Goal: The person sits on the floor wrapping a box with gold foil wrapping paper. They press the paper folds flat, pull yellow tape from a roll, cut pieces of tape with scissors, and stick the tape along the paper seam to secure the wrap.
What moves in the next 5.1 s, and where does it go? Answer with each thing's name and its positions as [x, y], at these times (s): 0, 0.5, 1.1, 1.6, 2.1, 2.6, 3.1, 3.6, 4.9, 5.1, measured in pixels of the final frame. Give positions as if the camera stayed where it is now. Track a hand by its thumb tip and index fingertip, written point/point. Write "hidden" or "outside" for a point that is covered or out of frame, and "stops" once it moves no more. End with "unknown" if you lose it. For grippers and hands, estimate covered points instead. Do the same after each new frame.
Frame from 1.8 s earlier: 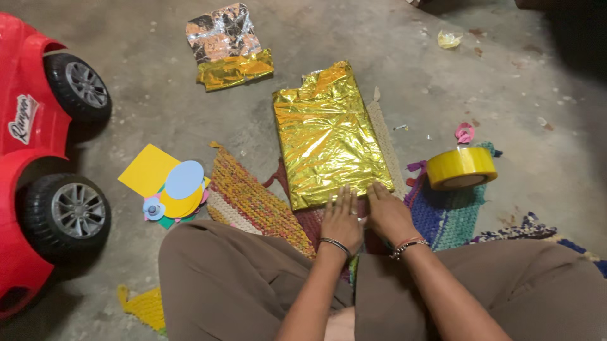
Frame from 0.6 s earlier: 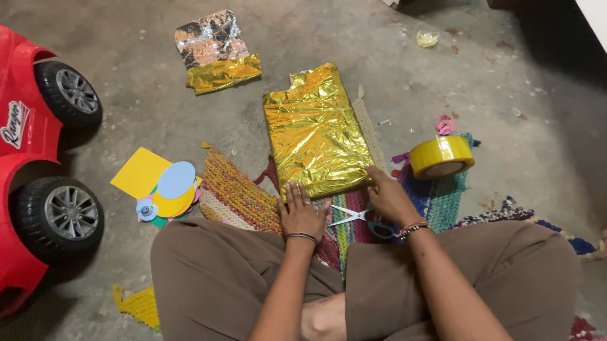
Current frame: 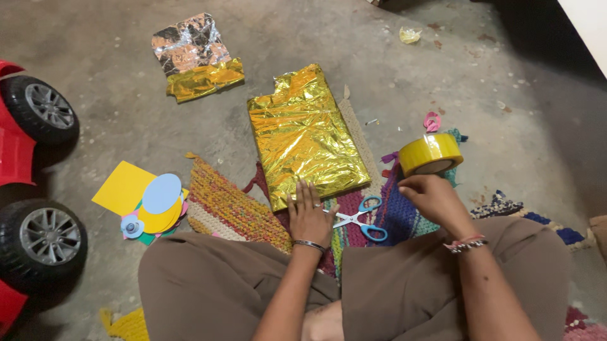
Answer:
yellow tape roll: [430, 154] [424, 156] [422, 157] [420, 159] [417, 159] [415, 159] [418, 156] [418, 157] [415, 151] [420, 150]
blue-handled scissors: [357, 220] [357, 220] [357, 220] [357, 220] [357, 220] [357, 220] [357, 220] [358, 221] [430, 128] [440, 127]
left hand: [336, 205]/[308, 183] [363, 190]/[355, 180] [398, 146]/[393, 140] [394, 146]/[395, 149] [384, 148]/[388, 160] [386, 165]/[393, 166] [375, 157]/[379, 160] [373, 157]/[377, 162] [359, 156]/[360, 158] [350, 159]/[352, 161]
right hand: [402, 190]/[403, 185] [442, 168]/[454, 140] [434, 169]/[429, 135] [439, 168]/[427, 138] [435, 167]/[425, 138] [431, 169]/[424, 138] [402, 188]/[396, 182] [371, 221]/[370, 215] [423, 150]/[444, 141] [430, 148]/[450, 142]

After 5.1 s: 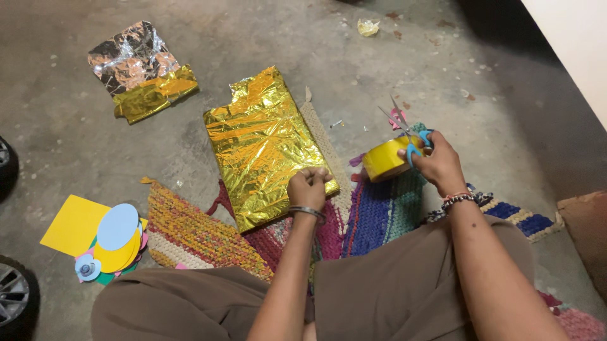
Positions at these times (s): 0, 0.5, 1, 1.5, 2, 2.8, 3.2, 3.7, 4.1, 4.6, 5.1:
blue-handled scissors: [408, 134] [412, 136] [366, 215] [361, 218] [352, 207] [351, 205] stops
left hand: [321, 170]/[324, 171] [317, 176]/[325, 177] [319, 174]/[325, 176] [319, 173]/[323, 175] [322, 175]/[326, 181] stops
right hand: [402, 153]/[421, 143] [404, 148]/[427, 145] [357, 216]/[364, 238] [365, 216]/[371, 253] [356, 204]/[363, 240] [358, 202]/[367, 236] stops

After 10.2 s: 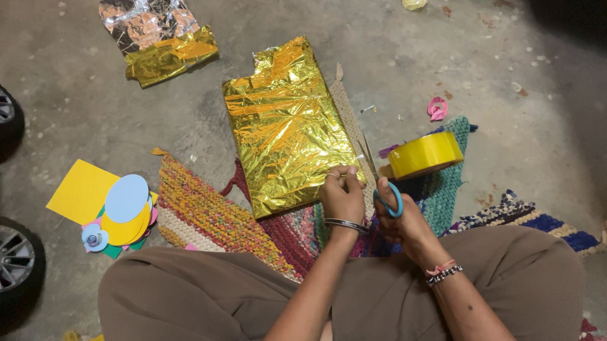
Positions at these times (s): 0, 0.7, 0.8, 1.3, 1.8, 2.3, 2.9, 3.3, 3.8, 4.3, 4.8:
blue-handled scissors: [378, 184] [378, 184] [378, 183] [379, 183] [357, 204] [356, 218] [351, 224] stops
cut piece of clear tape: hidden hidden hidden hidden [285, 133] [298, 166] [336, 183] [342, 193] [384, 160] [374, 168] [364, 171]
left hand: [353, 167]/[353, 171] [354, 170]/[356, 175] [355, 170]/[357, 175] [356, 172]/[356, 178] [283, 141]/[285, 144] [291, 165]/[294, 168] [326, 183]/[323, 183] [334, 189]/[333, 186] [325, 172]/[319, 167] [337, 172]/[330, 178] [333, 170]/[329, 176]
right hand: [386, 178]/[392, 215] [385, 178]/[390, 213] [387, 178]/[390, 213] [385, 178]/[390, 213] [352, 215]/[366, 214] [370, 224]/[370, 222] [352, 199]/[354, 175] [350, 206]/[347, 198] [398, 165]/[399, 162] [392, 166]/[392, 163] [383, 166]/[383, 164]

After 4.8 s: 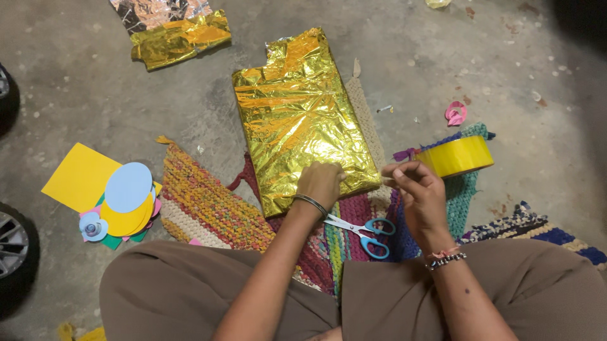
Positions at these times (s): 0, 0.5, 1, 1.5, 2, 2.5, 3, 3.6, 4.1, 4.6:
cut piece of clear tape: [377, 177] [364, 171] [353, 172] [352, 174] [351, 173] [349, 174] [354, 169] [346, 169] stops
left hand: [344, 174]/[338, 179] [343, 174]/[340, 178] [344, 176]/[345, 178] [343, 176]/[348, 177] [346, 176]/[342, 180] [346, 178]/[335, 178] [347, 177]/[330, 178] stops
right hand: [398, 173]/[398, 171] [377, 169]/[381, 164] [367, 176]/[372, 161] [359, 180]/[366, 155] [357, 175]/[367, 153] [357, 174]/[365, 150] [372, 167]/[374, 157] [359, 181]/[363, 174] [360, 180]/[364, 173] [356, 181]/[361, 167]

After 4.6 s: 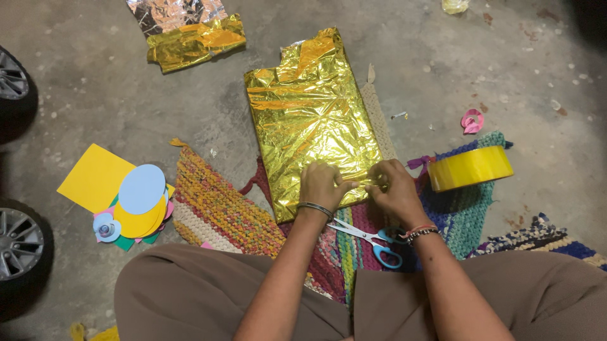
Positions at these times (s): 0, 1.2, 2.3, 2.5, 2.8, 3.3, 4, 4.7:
left hand: [358, 185]/[337, 186] [353, 179]/[338, 184] [355, 181]/[337, 187] [352, 177]/[338, 185] [361, 182]/[338, 187] [340, 169]/[332, 180] [393, 181]/[391, 163] [395, 170]/[411, 162]
right hand: [367, 188]/[373, 174] [363, 179]/[368, 175] [366, 176]/[385, 167] [374, 170]/[386, 164] [368, 178]/[386, 166] [381, 179]/[388, 167] [459, 190]/[469, 172] [442, 197]/[462, 158]

